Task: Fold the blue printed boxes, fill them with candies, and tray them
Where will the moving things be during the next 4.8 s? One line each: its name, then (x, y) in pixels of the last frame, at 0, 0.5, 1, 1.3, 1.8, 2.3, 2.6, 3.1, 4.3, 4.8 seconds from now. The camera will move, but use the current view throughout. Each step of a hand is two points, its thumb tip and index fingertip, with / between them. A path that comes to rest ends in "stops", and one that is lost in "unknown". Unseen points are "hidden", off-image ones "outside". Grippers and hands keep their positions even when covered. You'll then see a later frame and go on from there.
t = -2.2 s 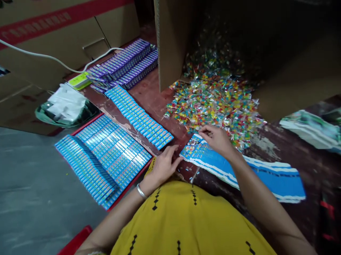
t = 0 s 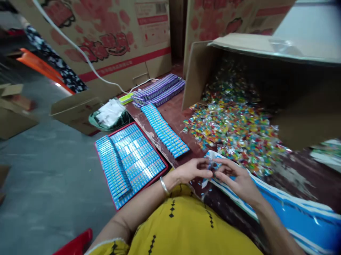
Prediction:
small blue printed candy box: (213, 167) (210, 163) (213, 163) (215, 171) (209, 168) (206, 170) (203, 175) (206, 162) stops
left hand: (215, 176)/(218, 164) (215, 167)/(215, 170) (215, 168)/(208, 150) (217, 173)/(215, 158) (211, 171)/(207, 155) (206, 173)/(209, 156) (204, 171)/(204, 163) (206, 168)/(204, 158) (213, 170)/(210, 158) (207, 170)/(203, 154)
right hand: (217, 173)/(212, 162) (220, 166)/(219, 155) (216, 158)/(220, 150) (220, 161)/(220, 161) (211, 159)/(214, 158) (210, 158)/(215, 165) (212, 165)/(209, 164) (234, 153)/(235, 149) (215, 160)/(214, 161) (209, 160)/(212, 159)

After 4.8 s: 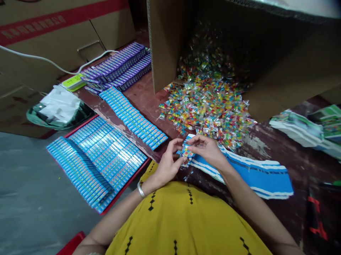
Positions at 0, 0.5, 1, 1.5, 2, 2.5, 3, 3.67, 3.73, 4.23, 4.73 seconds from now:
small blue printed candy box: (187, 150) (184, 156) (181, 157) (169, 148) (162, 147) stops
left hand: (188, 158)/(183, 142) (183, 161)/(185, 145) (180, 162)/(182, 147) (162, 160)/(157, 156) (157, 156)/(152, 158) (157, 166)/(156, 165) (157, 157)/(158, 159) (111, 134)/(108, 125) (116, 132)/(112, 124) (126, 128)/(119, 121) (103, 122)/(97, 115)
right hand: (189, 148)/(192, 145) (188, 147)/(190, 151) (188, 150)/(187, 155) (175, 149)/(174, 147) (169, 145)/(171, 142) (169, 120)/(158, 119) (160, 124)/(150, 123) (155, 108)/(144, 107) (152, 108)/(142, 107) (146, 110)/(136, 107) (141, 96)/(135, 96)

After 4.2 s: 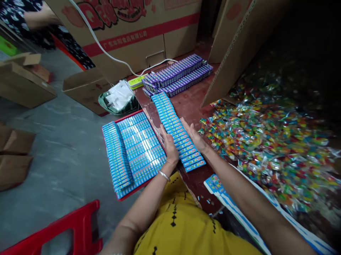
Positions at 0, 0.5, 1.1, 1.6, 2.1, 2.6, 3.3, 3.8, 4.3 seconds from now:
row of filled blue boxes: (176, 131) (175, 131) (174, 130) (176, 133) (178, 134) (181, 141) (185, 135) (180, 137) (180, 136)
left hand: (167, 134)/(161, 125) (150, 122)/(146, 114) (155, 112)/(152, 105) (153, 100)/(154, 98) (158, 98)/(156, 97) (168, 100)/(163, 101) (158, 90)/(160, 94) (152, 97)/(153, 95) (155, 99)/(156, 98)
right hand: (192, 123)/(181, 117) (190, 108)/(182, 104) (174, 101)/(164, 100) (203, 146)/(201, 154) (200, 172)/(197, 174) (197, 168)/(198, 175) (204, 169)/(208, 169) (203, 176)/(215, 163) (200, 171)/(206, 158)

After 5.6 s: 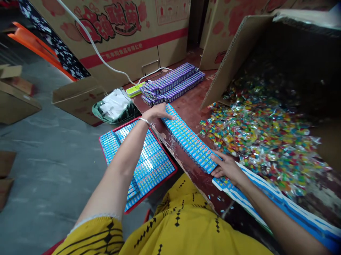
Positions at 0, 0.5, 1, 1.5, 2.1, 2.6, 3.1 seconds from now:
row of filled blue boxes: (188, 140) (171, 145) (133, 158) stops
left hand: (174, 120)/(170, 108) (151, 120)/(147, 104) (118, 137)/(118, 122) (124, 131)/(123, 124) (124, 133)/(123, 126) (127, 131)/(124, 127) (122, 126)/(122, 129)
right hand: (210, 156)/(210, 151) (193, 167)/(193, 159) (147, 173)/(153, 166) (142, 168)/(149, 164) (142, 168)/(148, 165) (139, 173)/(145, 168) (140, 175)/(148, 169)

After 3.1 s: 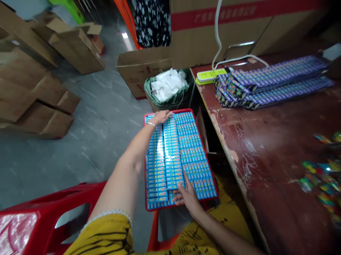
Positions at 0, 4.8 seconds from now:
left hand: (173, 113)/(170, 116) (150, 166)/(148, 151)

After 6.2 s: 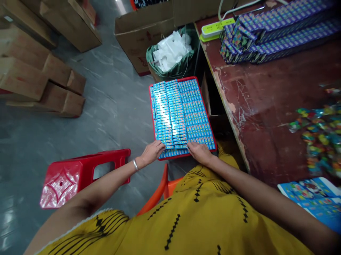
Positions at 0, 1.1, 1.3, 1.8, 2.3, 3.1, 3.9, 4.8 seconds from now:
small blue printed candy box: (307, 190) (307, 190) (307, 190) (307, 190) (307, 190) (317, 188) outside outside
left hand: (165, 149)/(164, 150) (166, 149)/(165, 149) (166, 149)/(166, 149) (165, 149)/(165, 150) (173, 149)/(174, 145) (299, 195)/(317, 180) outside outside
right hand: (189, 148)/(187, 146) (178, 156)/(173, 149) (179, 156)/(176, 150) (185, 143)/(185, 137) (215, 150)/(212, 141) outside/(336, 183) outside outside

